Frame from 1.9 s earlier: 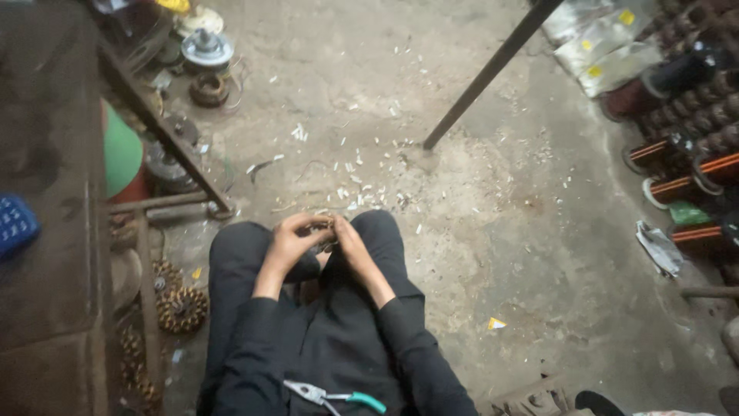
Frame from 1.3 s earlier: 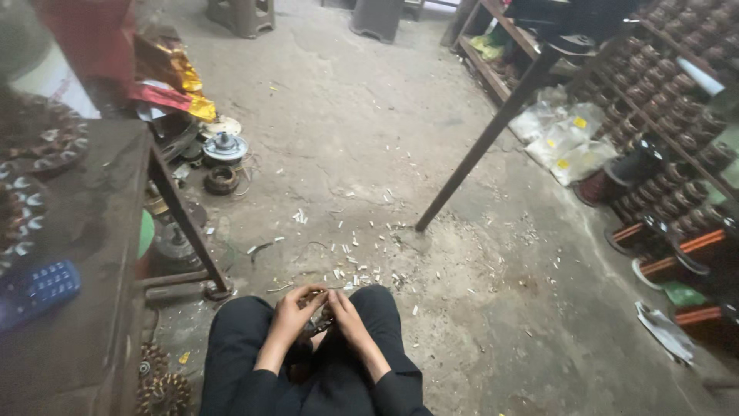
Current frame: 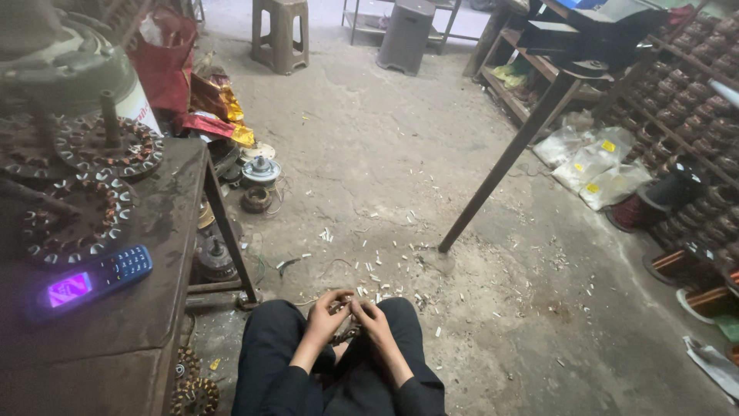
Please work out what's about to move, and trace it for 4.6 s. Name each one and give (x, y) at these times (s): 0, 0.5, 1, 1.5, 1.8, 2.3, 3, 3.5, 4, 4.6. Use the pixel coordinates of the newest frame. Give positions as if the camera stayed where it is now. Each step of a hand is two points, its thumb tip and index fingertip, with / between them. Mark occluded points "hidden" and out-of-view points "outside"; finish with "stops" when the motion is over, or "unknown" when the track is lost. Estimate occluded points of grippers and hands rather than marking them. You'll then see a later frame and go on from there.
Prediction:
thin rusty slotted stator ring: (343, 320) (340, 316) (343, 315) (346, 312) (343, 309) (345, 313) (305, 285) outside outside outside
left hand: (365, 289)/(364, 276) (362, 289)/(365, 278) (366, 291)/(361, 285) (361, 292)/(358, 277) (360, 288)/(359, 275) (364, 289)/(363, 277) (295, 276)/(294, 263) outside outside outside
right hand: (346, 293)/(341, 298) (347, 292)/(340, 298) (353, 288)/(347, 293) (351, 294)/(348, 288) (349, 295)/(346, 284) (351, 297)/(349, 286) outside/(338, 414) outside outside outside

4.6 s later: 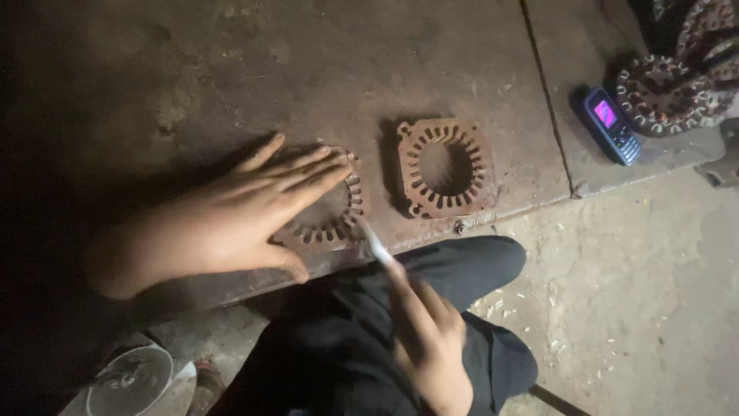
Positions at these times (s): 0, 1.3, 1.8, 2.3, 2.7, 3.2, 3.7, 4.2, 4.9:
thin rusty slotted stator ring: (312, 199) (313, 201) (310, 198) (310, 199) (315, 197) (316, 195) (323, 204) (292, 231) (312, 232)
long-nose pliers with one teal grip: (385, 258) (421, 267) (402, 260) (383, 253) (447, 271) (382, 251) (436, 261) (451, 298) (462, 291)
left hand: (300, 277)/(342, 167) (306, 264)/(336, 146) (302, 264)/(334, 147) (305, 266)/(335, 145) (305, 266)/(332, 140) (310, 261)/(334, 144) (306, 256)/(326, 219) (319, 199)/(312, 149) (317, 296)/(342, 155)
right hand: (412, 316)/(416, 284) (427, 319)/(435, 292) (414, 321)/(417, 277) (413, 314)/(391, 256) (457, 319)/(461, 249) (416, 308)/(395, 254) (449, 309)/(454, 270) (450, 320)/(458, 314) (440, 303)/(447, 286)

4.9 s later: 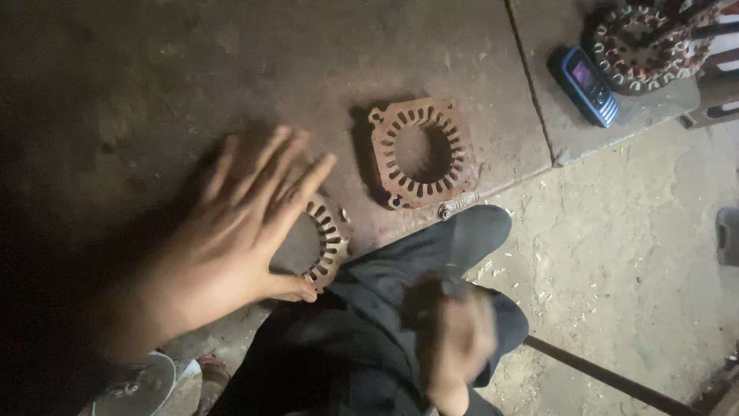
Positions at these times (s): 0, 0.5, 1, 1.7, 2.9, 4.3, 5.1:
thin rusty slotted stator ring: (293, 240) (290, 239) (289, 241) (285, 242) (292, 224) (289, 230) (286, 213)
long-nose pliers with one teal grip: (450, 283) (375, 265) (489, 338) (365, 260) (501, 325) (373, 265) (361, 280)
left hand: (307, 301)/(315, 158) (312, 298)/(294, 142) (313, 301)/(286, 148) (313, 300)/(289, 149) (293, 185)/(305, 154) (297, 204)/(302, 167) (281, 184)/(263, 155)
right hand: (430, 296)/(436, 279) (421, 299)/(414, 296) (393, 277)/(404, 270) (363, 297)/(379, 302) (491, 309)/(473, 293) (393, 298)/(405, 310) (382, 342)/(395, 338)

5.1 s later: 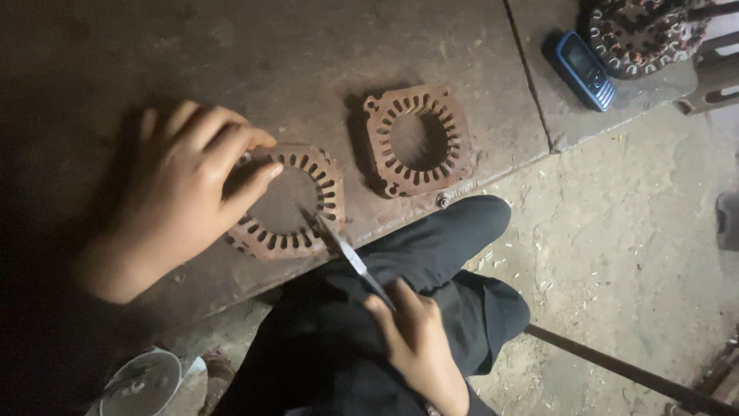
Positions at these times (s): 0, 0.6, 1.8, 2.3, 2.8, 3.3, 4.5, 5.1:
thin rusty slotted stator ring: (284, 201) (288, 194) (303, 190) (293, 203) (294, 209) (292, 209) (305, 197) (303, 211)
long-nose pliers with one teal grip: (360, 269) (364, 265) (394, 347) (351, 272) (433, 341) (337, 269) (358, 268) (370, 301)
left hand: (279, 173)/(260, 145) (281, 168)/(262, 141) (292, 190)/(292, 149) (285, 186)/(269, 150) (281, 180)/(244, 171) (281, 182)/(242, 176) (291, 198)/(289, 162) (296, 295)/(308, 239)
right hand: (382, 328)/(395, 325) (385, 307)/(396, 287) (397, 342)/(409, 311) (365, 303)/(373, 317) (433, 333)/(447, 329) (347, 300)/(355, 308) (368, 306)/(372, 308) (377, 336)/(368, 331)

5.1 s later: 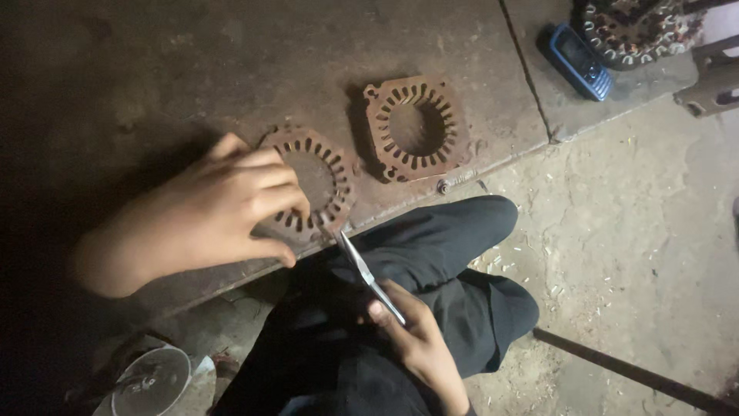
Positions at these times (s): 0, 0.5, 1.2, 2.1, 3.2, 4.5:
thin rusty slotted stator ring: (300, 184) (304, 183) (303, 204) (601, 236) (579, 193) (582, 228)
long-nose pliers with one teal grip: (368, 278) (372, 272) (353, 270) (548, 278) (532, 241) (558, 258)
left hand: (293, 264)/(305, 212) (317, 257)/(313, 215) (321, 189)/(329, 140) (649, 221)/(660, 190) (607, 227)/(639, 157) (613, 205)/(611, 210)
right hand: (374, 311)/(366, 309) (381, 304)/(384, 293) (352, 282)/(363, 277) (543, 277)/(539, 275) (532, 236)/(521, 228) (558, 250)/(547, 245)

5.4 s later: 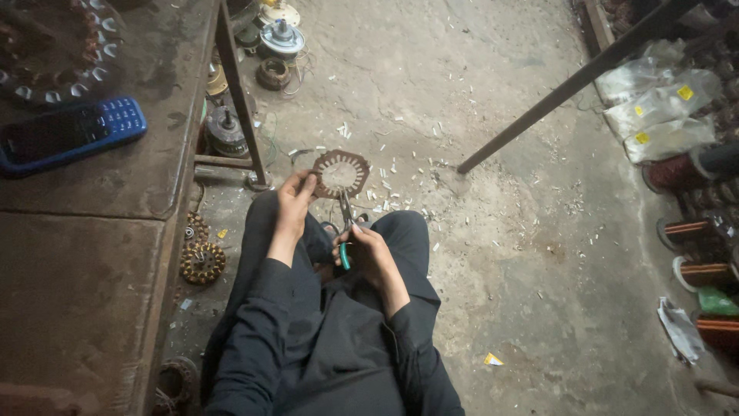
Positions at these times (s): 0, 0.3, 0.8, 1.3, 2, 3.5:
thin rusty slotted stator ring: (339, 174) (350, 180) (375, 194) (335, 176) (395, 207) (379, 236)
long-nose pliers with one teal grip: (348, 218) (367, 214) (382, 214) (359, 216) (389, 214) (384, 235)
left hand: (323, 149)/(326, 143) (348, 162)/(346, 157) (380, 196)/(365, 205) (325, 145)/(326, 154) (400, 218)/(406, 203) (366, 271)/(365, 263)
right hand: (348, 215)/(335, 229) (358, 207)/(351, 210) (371, 205)/(366, 207) (342, 217)/(340, 217) (379, 211)/(372, 201) (372, 246)/(370, 232)

